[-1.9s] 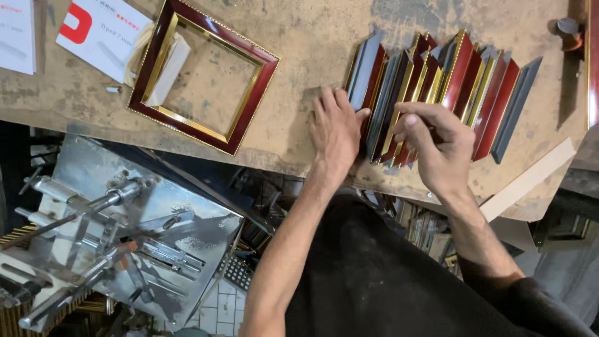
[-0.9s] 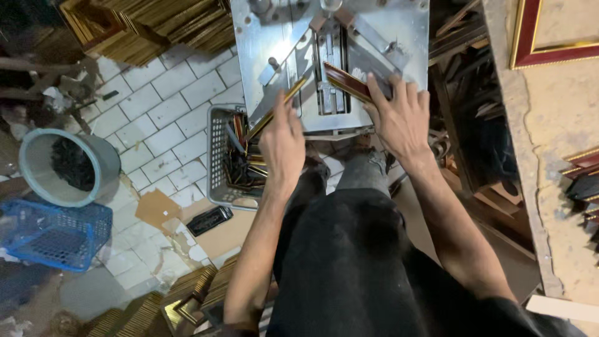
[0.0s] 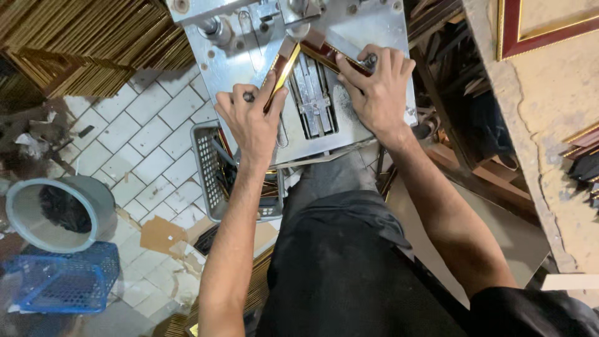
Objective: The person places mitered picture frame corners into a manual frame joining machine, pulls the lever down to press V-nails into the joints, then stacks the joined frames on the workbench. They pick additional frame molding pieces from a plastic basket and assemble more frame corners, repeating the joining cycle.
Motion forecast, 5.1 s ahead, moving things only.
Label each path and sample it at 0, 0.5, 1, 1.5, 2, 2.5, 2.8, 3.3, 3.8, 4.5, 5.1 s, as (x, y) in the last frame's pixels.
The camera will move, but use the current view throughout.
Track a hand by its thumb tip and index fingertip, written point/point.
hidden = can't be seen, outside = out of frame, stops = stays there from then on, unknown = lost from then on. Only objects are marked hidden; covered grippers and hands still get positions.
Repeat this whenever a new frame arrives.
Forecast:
red and gold molding strip: (279, 75) (276, 76) (264, 87) (264, 87) (264, 87) (264, 87) (283, 126) (286, 132) (286, 132) (301, 154) (298, 158)
red and gold molding strip: (335, 58) (324, 60) (340, 70) (340, 70) (340, 70) (340, 70) (330, 98) (341, 111) (341, 111) (278, 74) (282, 72)
red and gold molding strip: hidden hidden hidden hidden hidden (279, 94) (272, 92) (283, 70) (282, 66) (334, 52) (331, 59)
red and gold molding strip: hidden hidden hidden hidden hidden (342, 76) (331, 109) (335, 58) (331, 58) (354, 142) (343, 153)
left hand: (286, 94)/(273, 76) (274, 91)/(265, 77) (440, 114)/(442, 96) (558, 130)/(574, 112) outside (283, 139)/(276, 121) (261, 123)/(251, 109) (284, 90)/(273, 73) (289, 90)/(279, 72) (279, 98)/(266, 87) (281, 83)/(267, 65)
right hand: (342, 81)/(343, 63) (333, 82)/(335, 70) (537, 163)/(546, 153) outside/(591, 139) (572, 155)/(573, 137) (381, 110)/(374, 90) (353, 126)/(344, 102) (342, 77)/(345, 59) (337, 76)/(342, 59) (354, 79)/(353, 64) (346, 85)/(338, 62)

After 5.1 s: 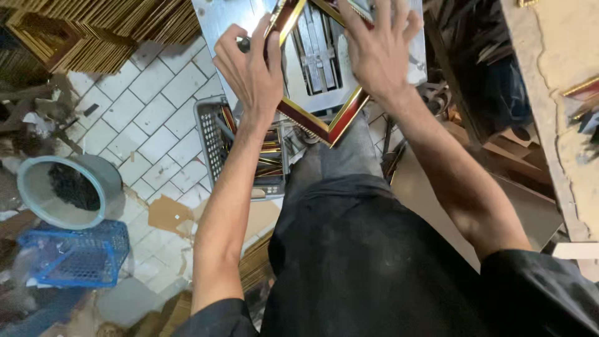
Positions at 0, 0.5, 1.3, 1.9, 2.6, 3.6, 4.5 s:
red and gold molding strip: (301, 119) (315, 143) (344, 12) outside hidden hidden hidden
red and gold molding strip: (283, 23) (274, 83) (352, 101) (533, 14) hidden hidden hidden
red and gold molding strip: (335, 11) (333, 39) (296, 115) outside hidden hidden hidden
red and gold molding strip: (348, 115) (369, 105) (276, 24) outside hidden hidden hidden
red and gold molding strip: hidden hidden hidden hidden (508, 49) (284, 23) (262, 26)
red and gold molding strip: hidden hidden hidden hidden outside (341, 8) (347, 17)
left hand: (282, 38)/(267, 18) (271, 87)/(252, 66) (281, 47)/(266, 41) (455, 120)/(457, 99) (462, 88)/(460, 71) (288, 52)/(275, 28) (250, 47)/(234, 28)
right hand: (351, 38)/(342, 10) (357, 64)/(370, 57) (367, 55)/(387, 49) outside outside (351, 35)/(349, 14) (377, 32)/(378, 9)

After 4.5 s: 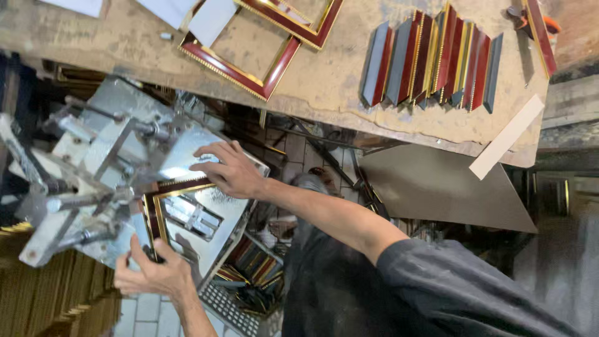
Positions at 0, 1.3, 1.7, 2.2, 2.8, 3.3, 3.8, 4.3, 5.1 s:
red and gold molding strip: (153, 225) (150, 232) (195, 239) (204, 243) (189, 229) (229, 251) (226, 249) (264, 261) (196, 170)
red and gold molding strip: (185, 185) (172, 183) (214, 201) (245, 197) (245, 197) (170, 211) (169, 204) (216, 264) (255, 207)
red and gold molding strip: hidden (190, 243) (183, 214) (176, 203) (185, 195) (201, 164) (195, 169) (215, 195) (234, 245)
red and gold molding strip: hidden (186, 196) (223, 210) (186, 174) (192, 179) (262, 203) (246, 214) (263, 205) (164, 208)
left hand: (156, 244)/(140, 240) (208, 257)/(194, 256) (182, 243)/(169, 239) (181, 220)/(162, 217) (220, 214)/(204, 201) (184, 235)/(171, 237) (177, 216)/(161, 213) (164, 231)/(144, 230) (176, 214)/(162, 215)
right hand: (210, 174)/(197, 167) (230, 180)/(202, 176) (248, 199)/(233, 192) (206, 178)/(193, 170) (203, 185)/(201, 175) (225, 172)/(214, 162) (205, 177)/(194, 170) (199, 229)/(184, 227) (219, 175)/(239, 165)

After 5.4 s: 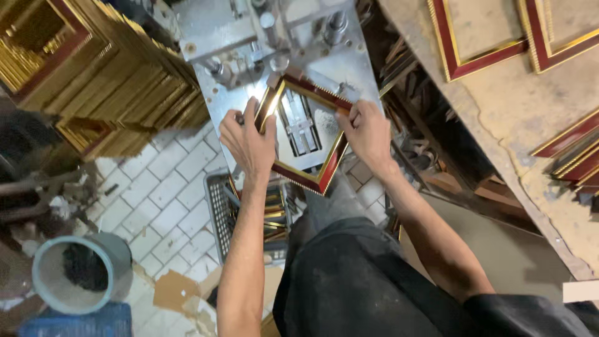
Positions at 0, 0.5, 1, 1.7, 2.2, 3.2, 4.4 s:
red and gold molding strip: (318, 94) (452, 133) (553, 37) hidden hidden hidden hidden
red and gold molding strip: (334, 161) (397, 82) (488, 24) hidden hidden hidden hidden
red and gold molding strip: (296, 177) (343, 130) outside hidden hidden hidden hidden
red and gold molding strip: (269, 105) (392, 182) hidden hidden hidden hidden hidden
red and gold molding strip: hidden hidden (572, 132) (345, 146) (266, 132) (272, 107) (257, 129)
red and gold molding strip: hidden hidden hidden hidden hidden (313, 95) (322, 129)
left hand: (274, 121)/(255, 105) (338, 168)/(320, 150) (542, 161)/(536, 141) (350, 172)/(330, 153) (269, 162)/(258, 143) (277, 122)/(266, 109) (430, 142)/(434, 132)
right hand: (340, 120)/(357, 117) (444, 155)/(449, 146) (595, 149)/(586, 130) (574, 163)/(559, 146) unknown

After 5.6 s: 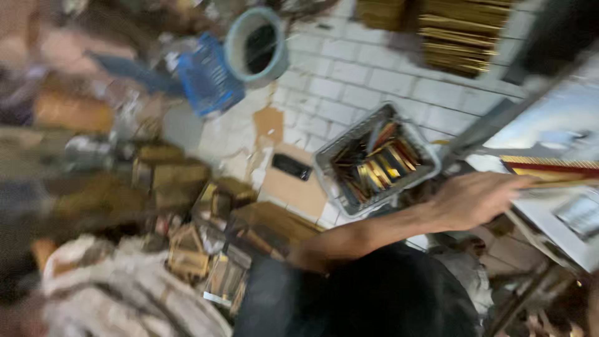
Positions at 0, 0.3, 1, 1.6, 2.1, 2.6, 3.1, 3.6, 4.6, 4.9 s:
red and gold molding strip: (552, 168) (540, 190) (541, 197) (541, 197) (541, 197) (455, 215) (504, 226) (474, 263) outside outside
red and gold molding strip: outside outside outside outside outside (564, 213) outside (493, 197) (563, 269) (545, 261)
red and gold molding strip: (552, 183) (577, 169) (580, 162) (572, 164) (579, 163) outside outside (544, 190) (476, 225) (474, 210)
red and gold molding strip: hidden hidden outside outside outside (544, 292) (549, 269) (595, 276) outside (592, 156)
left hand: (523, 202)/(541, 178) (558, 168)/(579, 155) (569, 176)/(584, 158) (568, 174)/(583, 159) (581, 180)/(593, 164) (513, 196)/(525, 184) (572, 177)/(577, 163) (453, 232)/(448, 222) (570, 177)/(582, 161) (536, 161)/(527, 131)

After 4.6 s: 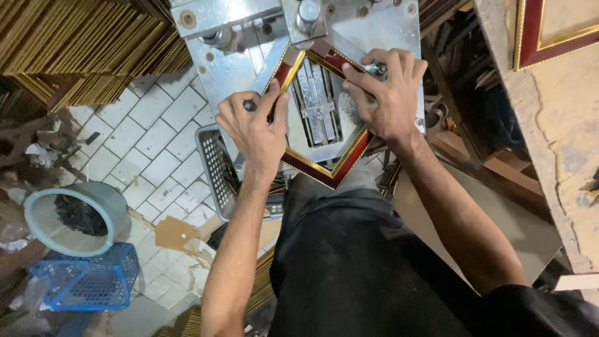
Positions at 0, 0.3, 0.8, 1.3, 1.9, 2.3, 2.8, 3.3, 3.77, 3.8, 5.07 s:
red and gold molding strip: (339, 64) (333, 55) (539, 78) outside outside hidden hidden hidden hidden hidden hidden
red and gold molding strip: (352, 157) (347, 153) outside outside outside hidden hidden hidden hidden hidden hidden
red and gold molding strip: (307, 168) (297, 156) (389, 44) outside outside hidden hidden hidden hidden hidden hidden
red and gold molding strip: (284, 75) (275, 76) (423, 130) hidden hidden hidden hidden hidden hidden hidden hidden
red and gold molding strip: hidden hidden outside outside (509, 106) (287, 98) (280, 70) (283, 66) (281, 70) (282, 73) (261, 87)
red and gold molding strip: hidden hidden hidden hidden outside (394, 95) (336, 54) (335, 51) (329, 52) (329, 56) (356, 76)
left hand: (287, 98)/(277, 84) (266, 108)/(232, 107) (346, 157)/(335, 138) (577, 157)/(574, 126) (449, 130)/(448, 114) (273, 124)/(262, 109) (283, 91)/(271, 71) (282, 88)/(271, 71) (275, 85)/(263, 75) (274, 86)/(262, 75) (410, 128)/(407, 132)
right hand: (345, 87)/(347, 73) (340, 86)/(344, 59) (434, 144)/(451, 115) outside outside (412, 122)/(417, 103) (343, 78)/(343, 59) (343, 75)/(341, 56) (336, 72)/(343, 52) (336, 74)/(342, 58) (448, 41)/outside

